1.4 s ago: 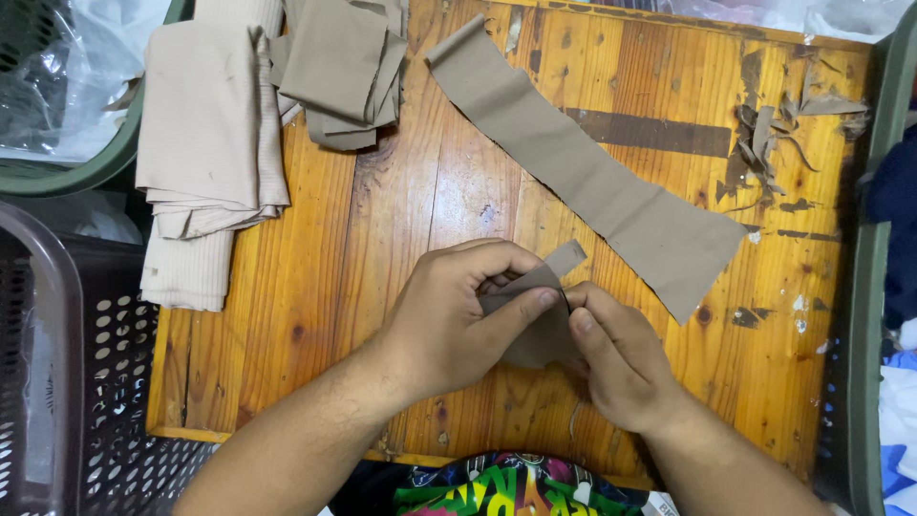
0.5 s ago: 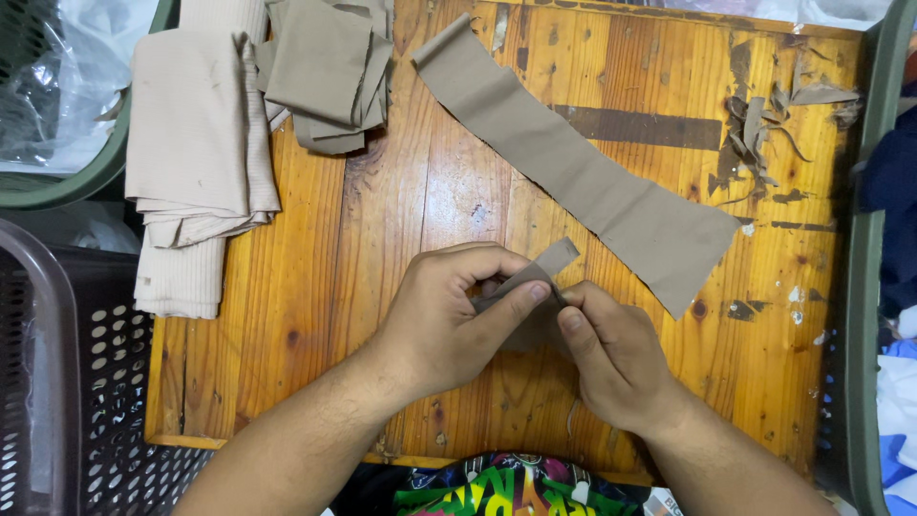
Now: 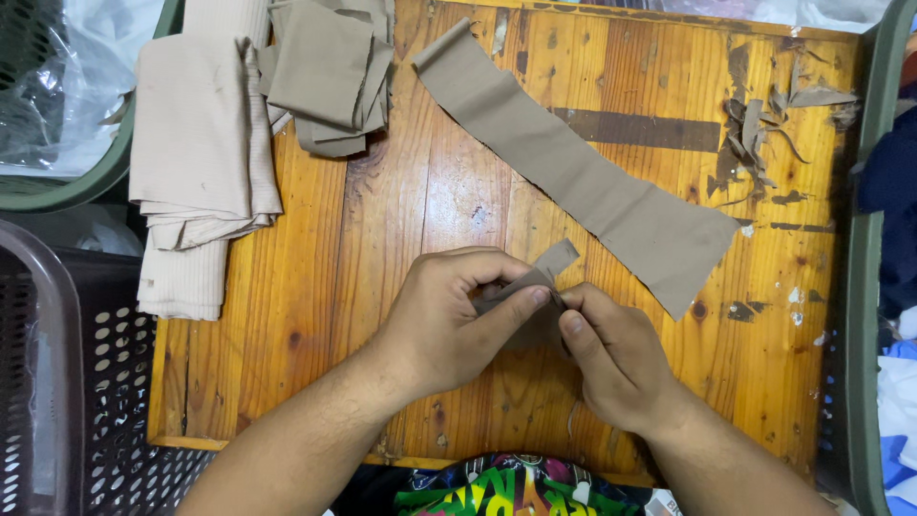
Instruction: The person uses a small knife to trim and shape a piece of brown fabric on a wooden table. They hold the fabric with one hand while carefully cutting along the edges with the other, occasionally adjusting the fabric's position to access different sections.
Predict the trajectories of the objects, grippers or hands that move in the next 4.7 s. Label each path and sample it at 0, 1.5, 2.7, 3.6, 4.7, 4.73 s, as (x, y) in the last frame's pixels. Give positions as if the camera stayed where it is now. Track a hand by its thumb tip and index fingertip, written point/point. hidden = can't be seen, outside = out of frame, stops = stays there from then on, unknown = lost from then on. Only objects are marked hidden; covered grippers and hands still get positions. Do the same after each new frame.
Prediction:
small brown fabric piece: (530, 315) (532, 320) (537, 335) (537, 316) (503, 257) (503, 257)
black thread snips: (557, 300) (558, 299) (557, 307) (604, 297) (629, 289) (629, 289)
left hand: (543, 293)/(544, 299) (548, 296)/(550, 306) (552, 310)/(544, 333) (533, 278)/(548, 276) (451, 248)/(469, 177) (455, 257)/(470, 176)
right hand: (571, 316)/(556, 329) (572, 315)/(561, 333) (570, 326)/(556, 332) (579, 347)/(581, 290) (562, 315)/(610, 301) (561, 317)/(611, 302)

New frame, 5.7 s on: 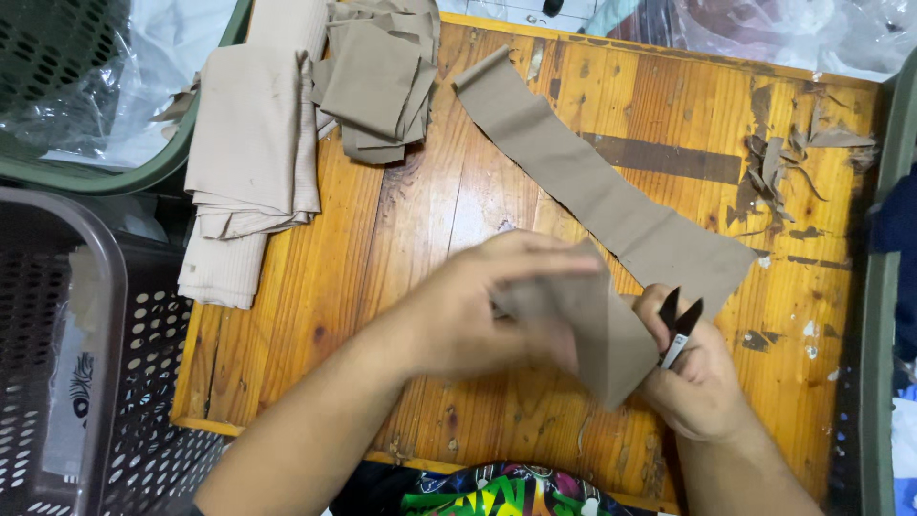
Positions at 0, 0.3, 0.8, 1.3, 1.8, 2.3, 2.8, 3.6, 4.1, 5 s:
small brown fabric piece: (595, 327) (597, 383) (582, 315) (591, 298) (574, 303) (567, 298) (580, 291) (591, 301) (588, 330) (583, 324)
black thread snips: (678, 333) (674, 342) (700, 323) (691, 310) (684, 305) (654, 303) (677, 293) (680, 306) (690, 301) (725, 287)
left hand: (571, 356)/(598, 271) (570, 358)/(646, 305) (514, 297)/(574, 254) (555, 298)/(596, 255) (566, 293)/(568, 251) (554, 281)/(544, 239) (563, 293)/(555, 243) (574, 317)/(566, 297) (533, 316)/(586, 317) (555, 321)/(573, 333)
right hand: (631, 361)/(663, 348) (618, 387)/(651, 363) (627, 356)/(679, 337) (604, 322)/(671, 316) (601, 317)/(663, 306) (580, 339)/(639, 311) (597, 315)/(660, 301) (590, 325)/(659, 309) (617, 325)/(667, 308) (640, 283)/(691, 295)

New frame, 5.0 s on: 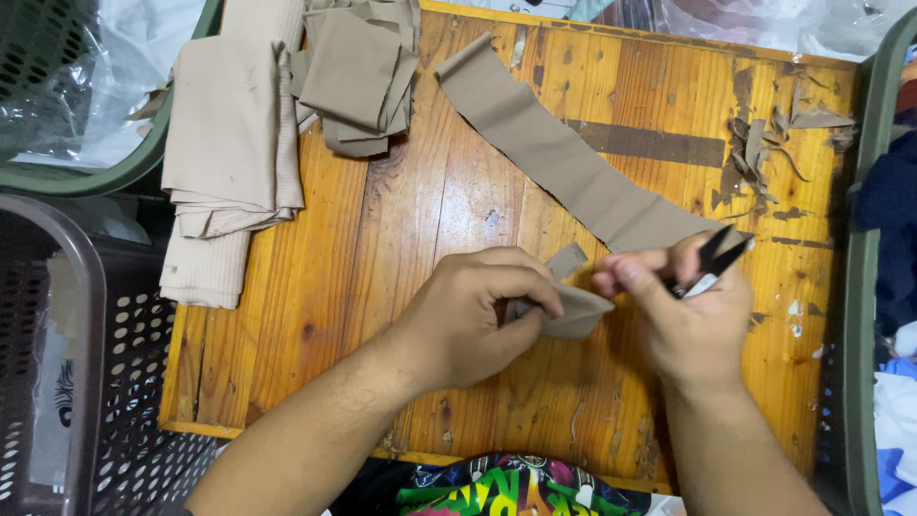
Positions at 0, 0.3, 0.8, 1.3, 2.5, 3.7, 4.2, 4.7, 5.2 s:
small brown fabric piece: (570, 310) (562, 304) (360, 44) (354, 56) stops
long flared brown fabric piece: (580, 176) (580, 176) (580, 176) (580, 176) (580, 176) (620, 202) (540, 192) (547, 188) (550, 216)
black thread snips: (709, 268) (675, 287) (664, 289) (651, 299) (761, 221) (746, 251) (673, 265) (671, 242) (650, 254)
thin tapered brown fabric scrap: (565, 262) (565, 262) (565, 262) (565, 262) (565, 262) (782, 192) (769, 177) stops
left hand: (543, 307)/(560, 318) (538, 300)/(560, 304) (348, 91)/(346, 44) (376, 97)/(351, 95) (561, 208)/(565, 177) (587, 298)/(647, 232) (548, 216)/(534, 181) (553, 276)/(545, 173) (522, 257)/(547, 175)
right hand: (627, 267)/(676, 277) (592, 300)/(653, 294) (608, 287)/(650, 297) (597, 292)/(638, 306) (719, 234)/(775, 192) (695, 250)/(715, 229) (660, 224)/(624, 207) (648, 248)/(622, 206) (603, 253)/(619, 229)

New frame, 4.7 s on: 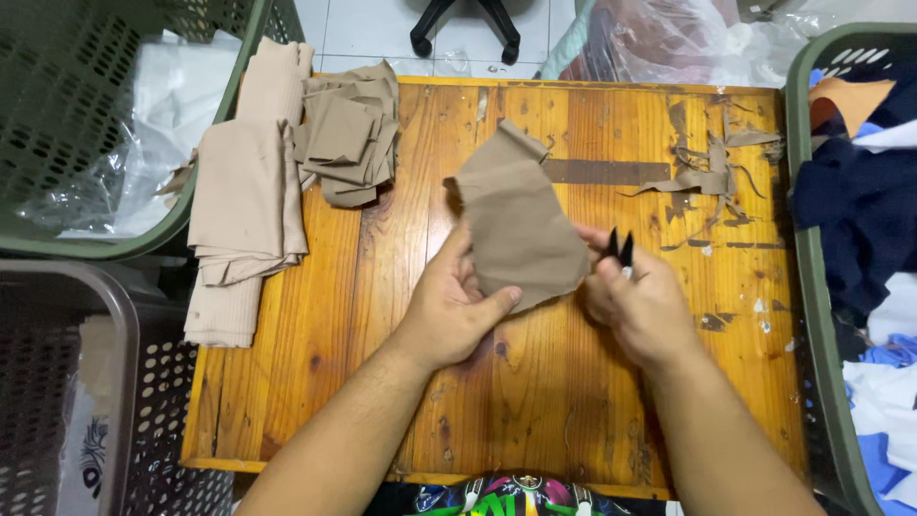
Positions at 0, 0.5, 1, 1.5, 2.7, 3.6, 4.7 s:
long flared brown fabric piece: (516, 222) (522, 246) (514, 252) (506, 238) (551, 283) (513, 266) (507, 264)
black thread snips: (622, 258) (610, 271) (616, 278) (617, 276) (638, 304) (573, 299) (559, 320)
left hand: (520, 294)/(502, 207) (491, 279)/(504, 209) (501, 278)/(509, 232) (499, 281)/(500, 213) (548, 398)/(540, 304) (488, 253)/(497, 236) (485, 261)/(489, 243)
right hand: (600, 264)/(579, 231) (569, 274)/(581, 252) (573, 280)/(578, 269) (580, 274)/(571, 263) (596, 295)/(603, 284) (579, 300)/(550, 266) (569, 306)/(538, 306)

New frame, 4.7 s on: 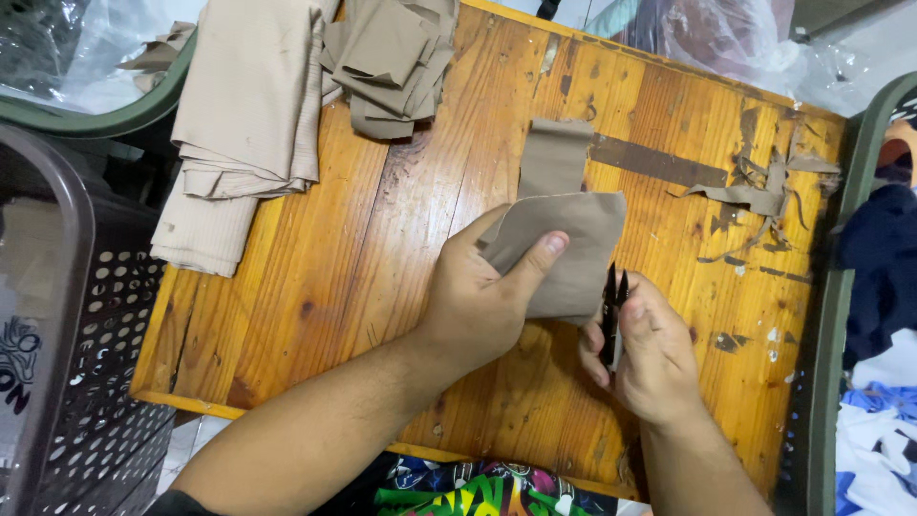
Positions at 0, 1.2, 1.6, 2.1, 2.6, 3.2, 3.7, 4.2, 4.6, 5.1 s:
long flared brown fabric piece: (556, 241) (528, 210) (532, 211) (527, 206) (529, 205) (532, 207) (533, 208) (534, 208) (534, 209) (563, 217)
black thread snips: (613, 315) (583, 308) (588, 302) (580, 303) (580, 298) (582, 293) (581, 292) (581, 291) (583, 293) (636, 292)
left hand: (557, 237)/(558, 216) (534, 204)/(523, 167) (560, 238)/(519, 166) (557, 232)/(517, 166) (559, 232)/(517, 174) (561, 233)/(520, 177) (562, 234)/(522, 178) (561, 235)/(520, 172) (568, 239)/(524, 171) (599, 281)/(558, 168)
right hand: (636, 304)/(585, 294) (596, 303)/(550, 293) (602, 302)/(580, 338) (592, 296)/(574, 336) (591, 295)/(578, 338) (592, 296)/(580, 341) (590, 299)/(581, 335) (590, 301)/(583, 337) (595, 302)/(571, 327) (600, 296)/(602, 267)

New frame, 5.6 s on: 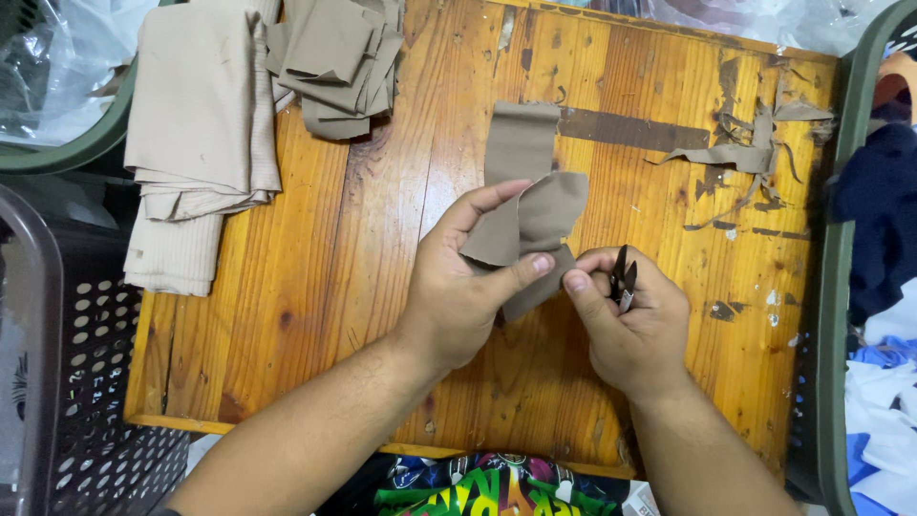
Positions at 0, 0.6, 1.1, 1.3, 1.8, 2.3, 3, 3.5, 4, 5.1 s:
long flared brown fabric piece: (527, 222) (524, 213) (500, 221) (509, 218) (512, 227) (507, 219) stops
black thread snips: (623, 281) (622, 274) (599, 271) (586, 274) (574, 275) (567, 272) stops
left hand: (547, 256)/(528, 188) (559, 274)/(526, 201) (553, 269)/(532, 237) (558, 271)/(543, 213) (549, 259)/(547, 216) (557, 257)/(538, 206) (559, 260)/(539, 210) (564, 256)/(545, 208) (568, 266)/(542, 213) (552, 257)/(540, 214)
right hand: (574, 275)/(575, 278) (579, 261)/(582, 258) (617, 279)/(575, 257) (593, 292)/(580, 264) (589, 294)/(581, 276) (581, 290)/(575, 275) stops

